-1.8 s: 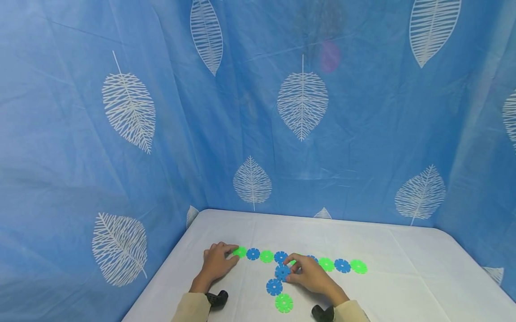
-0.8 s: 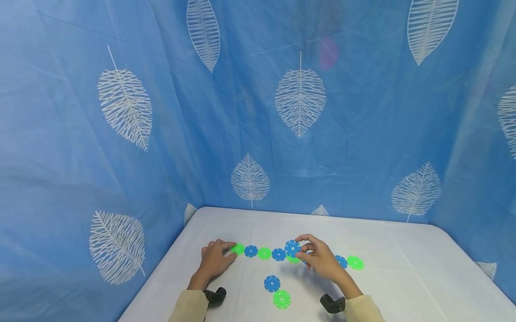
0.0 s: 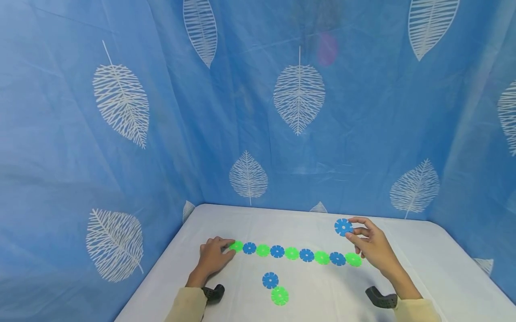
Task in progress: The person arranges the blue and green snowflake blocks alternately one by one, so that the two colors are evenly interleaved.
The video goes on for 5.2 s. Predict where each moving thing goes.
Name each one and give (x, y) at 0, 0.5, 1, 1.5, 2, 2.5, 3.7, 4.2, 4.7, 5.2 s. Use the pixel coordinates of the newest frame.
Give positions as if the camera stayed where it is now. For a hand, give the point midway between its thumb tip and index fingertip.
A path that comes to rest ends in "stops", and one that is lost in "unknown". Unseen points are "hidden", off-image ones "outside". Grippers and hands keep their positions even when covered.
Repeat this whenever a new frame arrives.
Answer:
blue snowflake block: (343, 227) (371, 229) (375, 239) (373, 251) (371, 257) (371, 258) (371, 261) stops
right hand: (350, 228) (378, 230) (381, 240) (380, 253) (378, 257) (377, 258) (375, 260) (376, 258) (362, 245) (346, 231)

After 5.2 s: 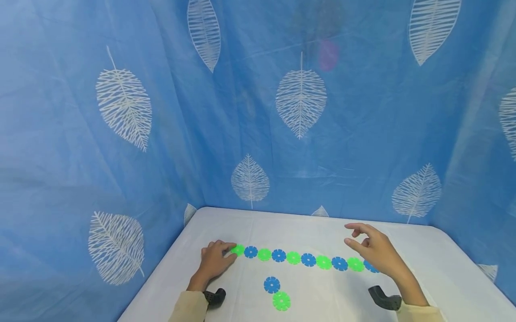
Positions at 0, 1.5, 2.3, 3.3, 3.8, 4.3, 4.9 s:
right hand: (348, 235) (286, 277) (284, 298) stops

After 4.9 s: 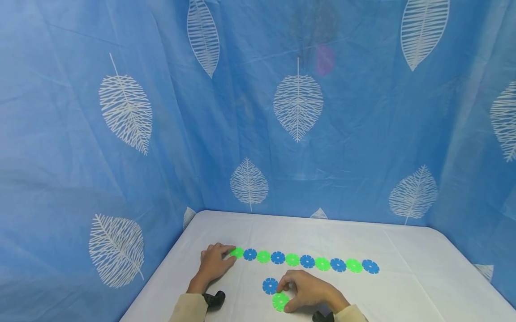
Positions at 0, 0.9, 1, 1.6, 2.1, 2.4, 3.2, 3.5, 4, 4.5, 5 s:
green snowflake block: (281, 301) (279, 302) (280, 302) (280, 302) (283, 291) (290, 276) (329, 240) (347, 233) (369, 233) (383, 249) (386, 256)
right hand: (283, 303) (283, 305) (282, 305) (283, 304) (287, 291) (293, 276) (335, 241) (352, 234) (374, 233) (388, 249) (392, 257)

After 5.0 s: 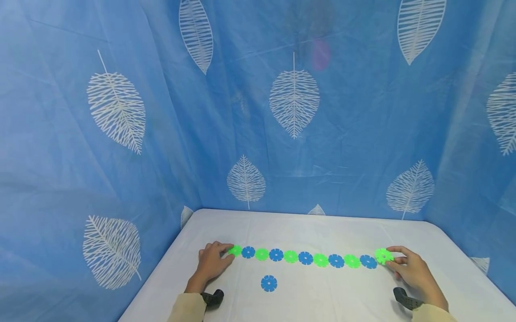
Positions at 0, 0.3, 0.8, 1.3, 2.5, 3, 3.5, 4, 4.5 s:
right hand: (391, 257) (392, 259) (388, 261) (387, 265) (374, 236) (353, 222) (315, 235) (296, 248) (278, 266)

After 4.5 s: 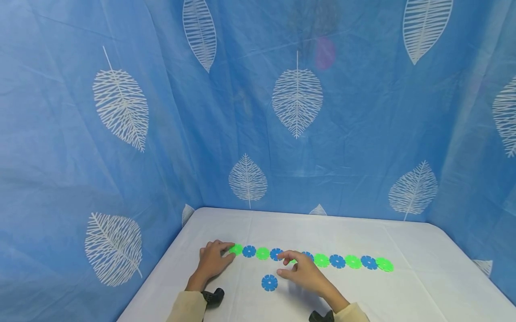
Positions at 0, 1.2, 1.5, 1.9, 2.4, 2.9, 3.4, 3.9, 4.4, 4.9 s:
blue snowflake block: (269, 283) (269, 283) (270, 282) (269, 282) (269, 282) (269, 281) (269, 283) (271, 276) (284, 256) (322, 228)
right hand: (279, 266) (272, 283) (271, 285) (270, 284) (271, 285) (270, 284) (271, 284) (273, 276) (287, 257) (326, 230)

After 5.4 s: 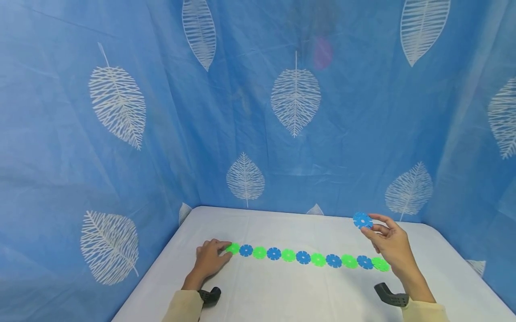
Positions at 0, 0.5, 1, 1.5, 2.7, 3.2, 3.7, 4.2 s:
blue snowflake block: (363, 221) (403, 222) (406, 236) (400, 249) (395, 261) (394, 263) stops
right hand: (368, 223) (409, 224) (414, 237) (408, 250) (400, 265) (397, 266) (396, 265) (399, 261)

